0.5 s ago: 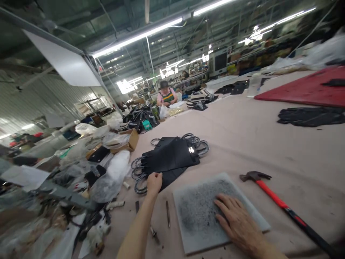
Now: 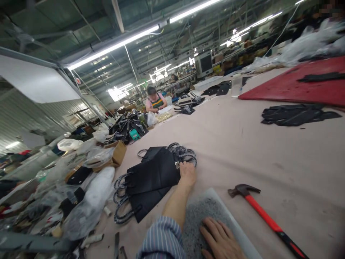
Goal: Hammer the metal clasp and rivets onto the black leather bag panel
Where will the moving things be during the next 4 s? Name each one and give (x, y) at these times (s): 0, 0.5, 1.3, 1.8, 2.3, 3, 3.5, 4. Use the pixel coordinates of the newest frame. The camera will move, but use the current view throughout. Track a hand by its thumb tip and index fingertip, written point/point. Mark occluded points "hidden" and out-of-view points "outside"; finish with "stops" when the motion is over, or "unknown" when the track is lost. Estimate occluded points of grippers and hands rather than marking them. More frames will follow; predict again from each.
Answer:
black leather bag panel with handles: (154, 173) (161, 163) (178, 215) (180, 221) (178, 216) stops
wide T-shaped two-prong metal punch: (117, 245) (117, 245) (117, 245) (117, 245) (120, 249) outside outside outside
black strap with metal clasp: (177, 165) (169, 163) outside stops
left hand: (192, 171)/(194, 168) (183, 186)/(185, 189) outside outside outside outside outside outside
right hand: (210, 245)/(202, 230) (215, 243)/(207, 229) outside outside outside outside/(197, 254) stops

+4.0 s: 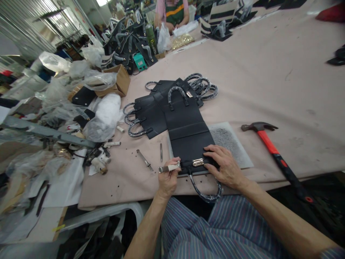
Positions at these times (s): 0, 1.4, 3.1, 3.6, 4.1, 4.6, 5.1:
red and black claw hammer: (275, 153) (275, 153) hidden (289, 138) (268, 143) (274, 144) (274, 144)
wide T-shaped two-prong metal punch: (169, 168) (171, 171) (178, 159) (180, 159) (177, 159) (191, 158) (176, 158)
left hand: (178, 168)/(177, 165) (179, 169)/(179, 166) (181, 166)/(184, 163) (181, 166)/(184, 163) (180, 164)/(183, 160) (186, 164)/(189, 164) (188, 160)/(188, 158)
right hand: (207, 163)/(204, 156) (260, 151)/(262, 143) unknown

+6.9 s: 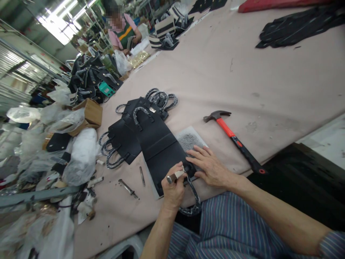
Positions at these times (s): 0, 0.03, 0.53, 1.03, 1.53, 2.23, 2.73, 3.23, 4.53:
red and black claw hammer: (233, 137) (233, 137) (233, 137) (232, 138) (235, 161) (244, 154) (235, 139) stops
wide T-shaped two-prong metal punch: (176, 176) (176, 175) (175, 173) (181, 167) (182, 165) (185, 165) (183, 166) (143, 163) (109, 197)
left hand: (183, 173)/(183, 170) (183, 174)/(183, 170) (182, 172)/(183, 169) (184, 172)/(186, 170) (184, 174)/(187, 172) (186, 172)/(187, 172) (185, 173)/(187, 170) (147, 166)/(150, 165) (165, 189)/(168, 186)
right hand: (199, 170)/(186, 160) (199, 170)/(186, 160) (201, 165)/(197, 148) (228, 147)/(231, 144) (234, 180)/(246, 179) (243, 172)/(257, 176) (198, 166)/(188, 155) (193, 174)/(181, 164) (185, 175)/(183, 178)

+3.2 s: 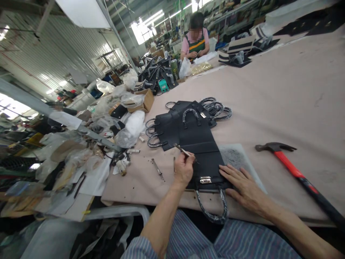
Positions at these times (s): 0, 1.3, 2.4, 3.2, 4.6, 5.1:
wide T-shaped two-prong metal punch: (185, 153) (141, 165) stops
narrow flat metal punch: (157, 169) (157, 169) (157, 169) (162, 162) (188, 175) (188, 174)
left hand: (192, 155)/(193, 156) (196, 184)/(200, 183) (178, 181)/(183, 175) (168, 165)/(166, 165) (197, 177)/(195, 175) (197, 177)/(196, 175)
right hand: (228, 186)/(218, 171) (221, 181)/(217, 183) (228, 191)/(216, 178) (229, 187)/(216, 174) stops

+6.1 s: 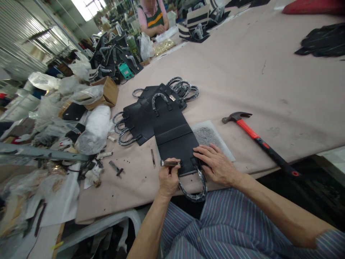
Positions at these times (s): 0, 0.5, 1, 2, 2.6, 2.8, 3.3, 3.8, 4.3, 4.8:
red and black claw hammer: (256, 137) (255, 137) (249, 144) (254, 132) (248, 143) (250, 145) stops
narrow flat metal punch: (170, 163) (173, 163) (175, 161) (175, 160) (175, 161) (175, 161) (169, 161) (158, 159) (170, 163) (172, 163)
left hand: (177, 164)/(178, 163) (179, 166)/(181, 162) (179, 165)/(181, 163) (180, 165)/(181, 163) (180, 165)/(181, 161) (181, 164)/(182, 161) (176, 163)/(178, 162) (168, 160)/(168, 159) (178, 164)/(178, 161) (180, 164)/(181, 161)
right hand: (204, 165)/(192, 156) (249, 142)/(250, 135) (243, 136)/(243, 144) (242, 165)/(250, 170) (243, 144)/(245, 146) (213, 158)/(205, 148) (203, 160)/(194, 154) stops

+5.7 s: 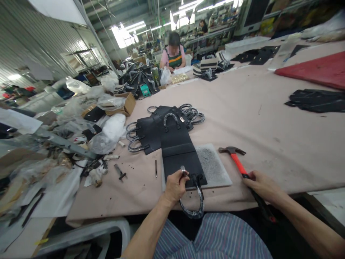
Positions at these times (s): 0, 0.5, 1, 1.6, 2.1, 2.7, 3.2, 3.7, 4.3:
red and black claw hammer: (246, 176) (229, 175) (227, 182) (232, 171) (244, 164) stops
narrow flat metal punch: (184, 170) (185, 171) (186, 172) (185, 170) (184, 170) (141, 161) (138, 166) stops
thin metal rod punch: (156, 168) (156, 168) (156, 168) (156, 168) (156, 168) (156, 168) (156, 168) (169, 165) (175, 173)
left hand: (186, 177)/(188, 175) (186, 178)/(188, 177) (186, 178)/(189, 176) (186, 178)/(188, 176) (186, 178)/(188, 176) (142, 167)/(142, 167) (158, 167)/(155, 168) (171, 164)/(168, 160) (179, 172)/(179, 172)
right hand: (244, 180)/(249, 181) (226, 179)/(238, 186) (225, 185)/(240, 191) (227, 175)/(237, 183) (207, 173)/(200, 164) (196, 178)/(188, 171) stops

